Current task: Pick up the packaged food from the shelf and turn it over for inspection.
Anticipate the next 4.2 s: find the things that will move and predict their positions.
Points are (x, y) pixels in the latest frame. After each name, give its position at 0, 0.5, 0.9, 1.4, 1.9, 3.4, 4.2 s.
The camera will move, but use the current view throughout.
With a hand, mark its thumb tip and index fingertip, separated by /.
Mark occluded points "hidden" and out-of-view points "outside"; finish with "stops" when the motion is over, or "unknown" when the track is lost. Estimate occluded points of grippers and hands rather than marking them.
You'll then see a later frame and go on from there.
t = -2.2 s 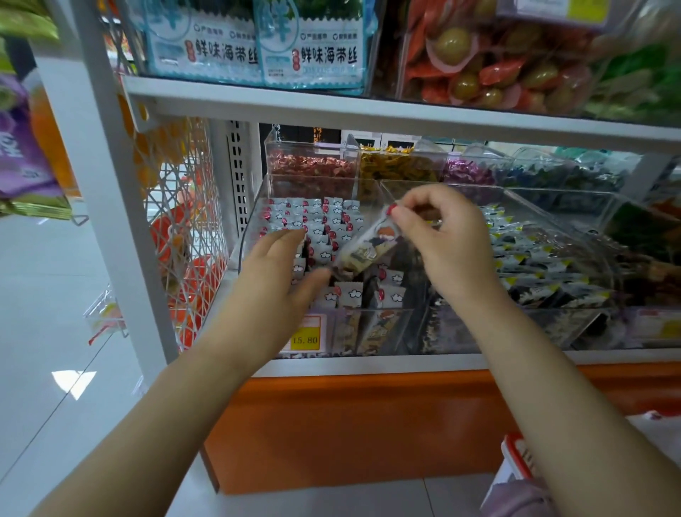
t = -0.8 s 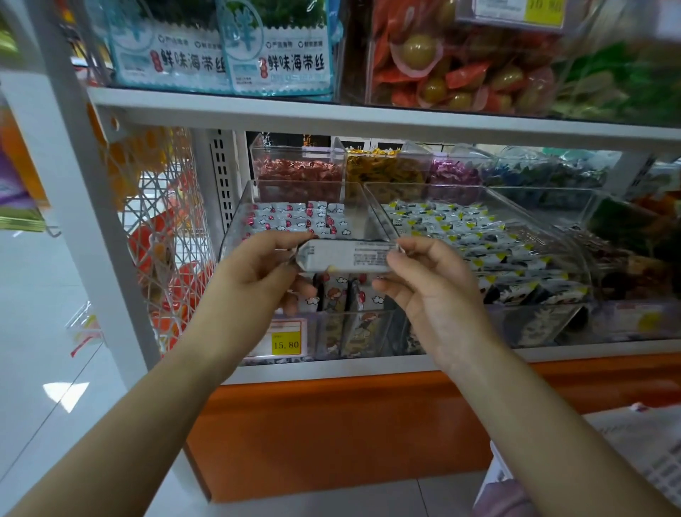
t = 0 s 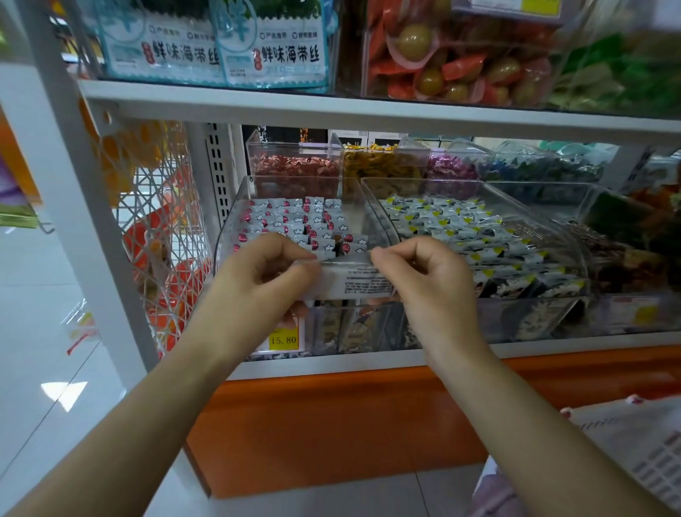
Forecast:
cartoon-printed snack bar packet: (343, 280) (335, 279) (339, 267) (381, 235) (368, 241) hidden hidden
cartoon-printed snack bar packet: hidden hidden hidden hidden hidden (328, 220) (321, 241)
left hand: (311, 260)/(316, 268) (302, 247)/(307, 271) (318, 265)/(323, 238) (331, 264)/(326, 229) (338, 289)/(335, 276) (282, 241)/(274, 208) (268, 231)/(272, 255)
right hand: (372, 249)/(375, 266) (366, 256)/(368, 270) (377, 249)/(367, 264) (405, 229)/(407, 231) (378, 225)/(388, 213) (348, 184)/(350, 191) (367, 255)/(360, 238)

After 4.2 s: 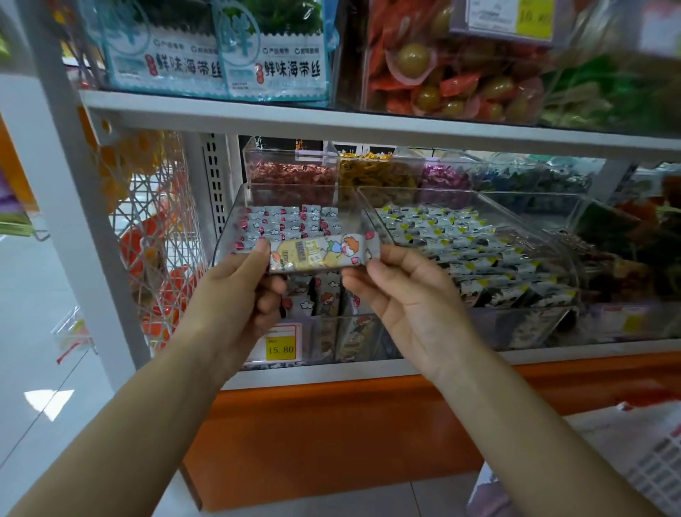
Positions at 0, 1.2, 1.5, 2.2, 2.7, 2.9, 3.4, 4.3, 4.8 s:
cartoon-printed snack bar packet: (319, 252) (340, 248) (339, 258) (338, 266) (347, 287) (337, 288) (374, 240) (366, 245) (324, 275)
left hand: (267, 242)/(271, 265) (289, 264)/(297, 267) (282, 265)/(282, 262) (303, 269)/(309, 231) (317, 271)/(322, 269) (302, 260)/(304, 277) (292, 233)/(303, 229) (339, 301)/(329, 270) (320, 295)/(328, 289)
right hand: (365, 266)/(359, 249) (391, 257)/(385, 246) (400, 244)/(387, 253) (373, 259)/(371, 242) (379, 255)/(378, 281) (365, 261)/(367, 289) (397, 242)/(403, 230) (369, 233)/(378, 223) (319, 266)/(313, 269)

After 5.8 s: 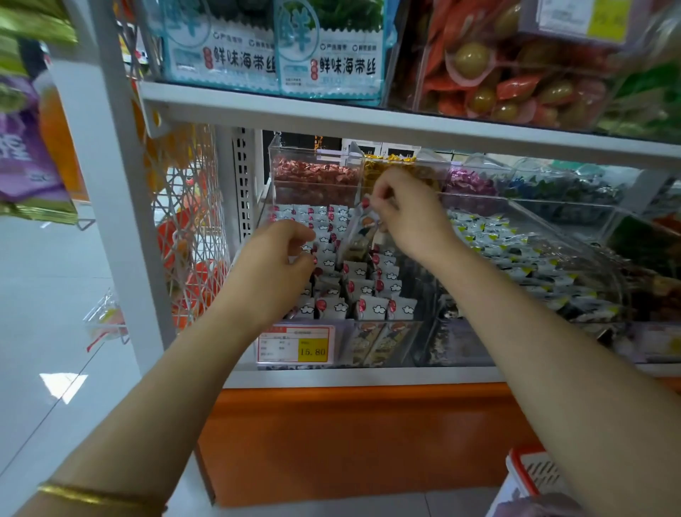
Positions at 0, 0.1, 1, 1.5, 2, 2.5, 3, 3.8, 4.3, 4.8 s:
cartoon-printed snack bar packet: (358, 230) (372, 215) (373, 245) (381, 245) (384, 262) (387, 283) (367, 264) (436, 253) (394, 237) (348, 250)
left hand: (304, 245)/(315, 223) (307, 239)/(310, 216) (324, 258)/(322, 248) (337, 264)/(329, 258) (352, 255)/(340, 251) (362, 263)/(365, 259) (325, 240)/(335, 267) (398, 288)/(367, 258) (373, 302)/(353, 274) (370, 301)/(349, 267)
right hand: (373, 196)/(371, 201) (401, 184)/(401, 189) (413, 260)/(419, 252) (425, 260)/(428, 248) (416, 263)/(414, 236) (413, 258)/(414, 267) (382, 275)/(392, 227) (440, 243)/(462, 237) (392, 229)/(402, 211) (343, 254)/(342, 240)

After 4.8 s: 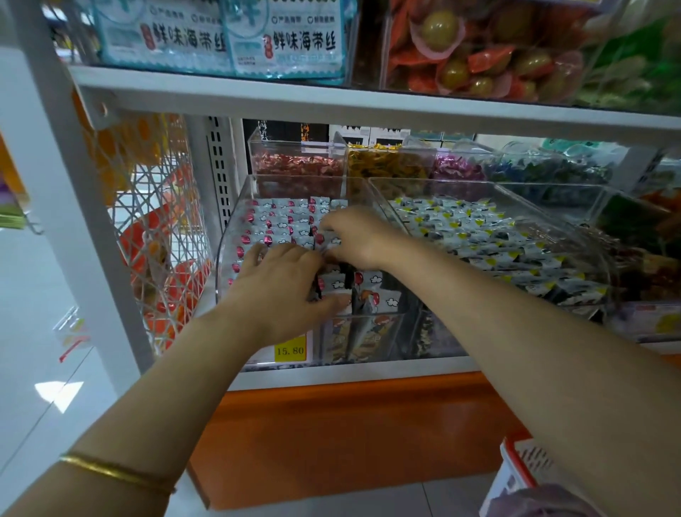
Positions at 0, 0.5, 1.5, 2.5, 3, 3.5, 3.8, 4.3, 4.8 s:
cartoon-printed snack bar packet: hidden hidden (342, 227) (355, 236) (356, 253) (358, 269) (364, 278) (361, 287) (350, 273)
left hand: (349, 294)/(329, 260) (347, 291)/(320, 250) (286, 228)/(298, 234) (310, 256)/(311, 238) (314, 268)/(309, 246) (328, 265)/(323, 244) (334, 258)/(324, 270) (323, 275)/(315, 294) (328, 269)/(322, 265)
right hand: (323, 247)/(322, 233) (340, 232)/(319, 239) (389, 210)/(388, 213) (401, 257)/(399, 239) (400, 252)/(400, 235) (395, 250)/(398, 252) (397, 245)/(400, 263) (386, 249)/(382, 263) (385, 255)/(386, 266)

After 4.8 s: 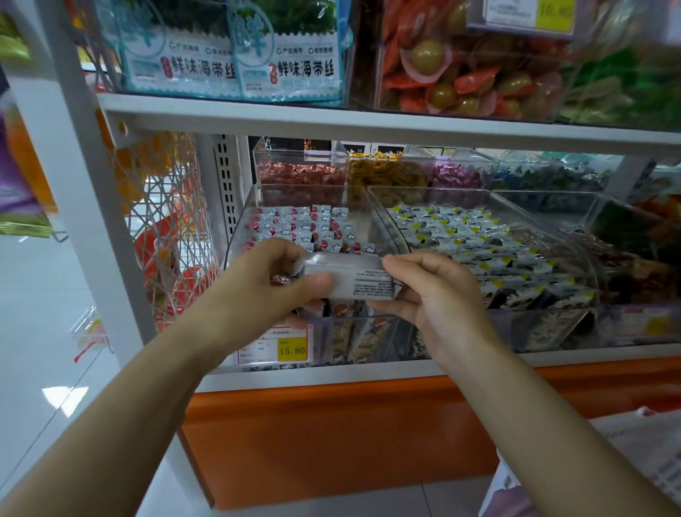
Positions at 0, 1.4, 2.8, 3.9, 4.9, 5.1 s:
cartoon-printed snack bar packet: (348, 277) (406, 229) hidden hidden hidden hidden
cartoon-printed snack bar packet: hidden hidden (322, 213) (353, 259) (346, 276) (355, 284)
left hand: (327, 274)/(322, 270) (359, 268)/(341, 252) (295, 242)/(288, 220) (303, 269)/(308, 280) (313, 269)/(320, 251) (328, 285)/(331, 264)
right hand: (381, 260)/(381, 271) (414, 221)/(423, 209) (331, 192)/(328, 192) (401, 260)/(399, 255) (378, 270)/(377, 261) (385, 265)/(389, 277)

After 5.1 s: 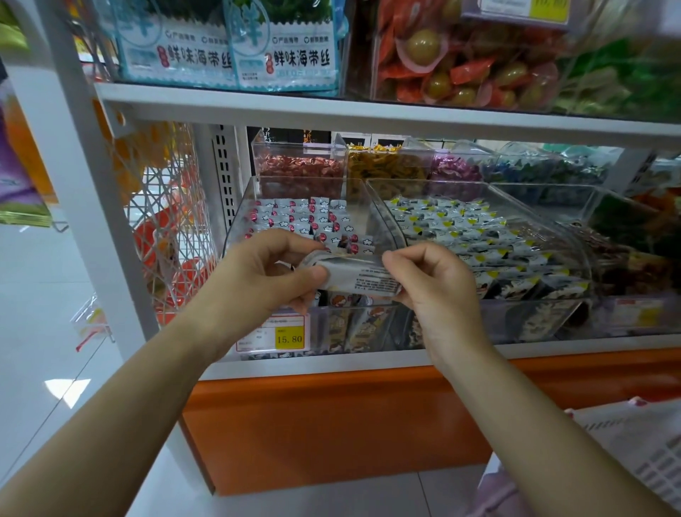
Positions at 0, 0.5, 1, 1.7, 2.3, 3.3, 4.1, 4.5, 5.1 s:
cartoon-printed snack bar packet: (350, 273) (342, 281) (338, 286) (345, 278) (359, 248) (330, 221) hidden hidden hidden
cartoon-printed snack bar packet: hidden hidden hidden hidden hidden hidden hidden (321, 225) (344, 218)
left hand: (323, 274)/(326, 254) (313, 257)/(303, 275) (305, 266)/(310, 284) (315, 273)/(329, 258) (312, 228)/(320, 260) (337, 264)/(332, 262) (310, 255)/(303, 248) (310, 255)/(299, 249) (288, 230)/(302, 234)
right hand: (381, 255)/(384, 266) (373, 256)/(374, 274) (370, 260)/(367, 271) (387, 270)/(375, 280) (387, 245)/(378, 243) (318, 216)/(323, 199) (329, 212)/(317, 220) (312, 221)/(315, 220) (385, 208)/(380, 209)

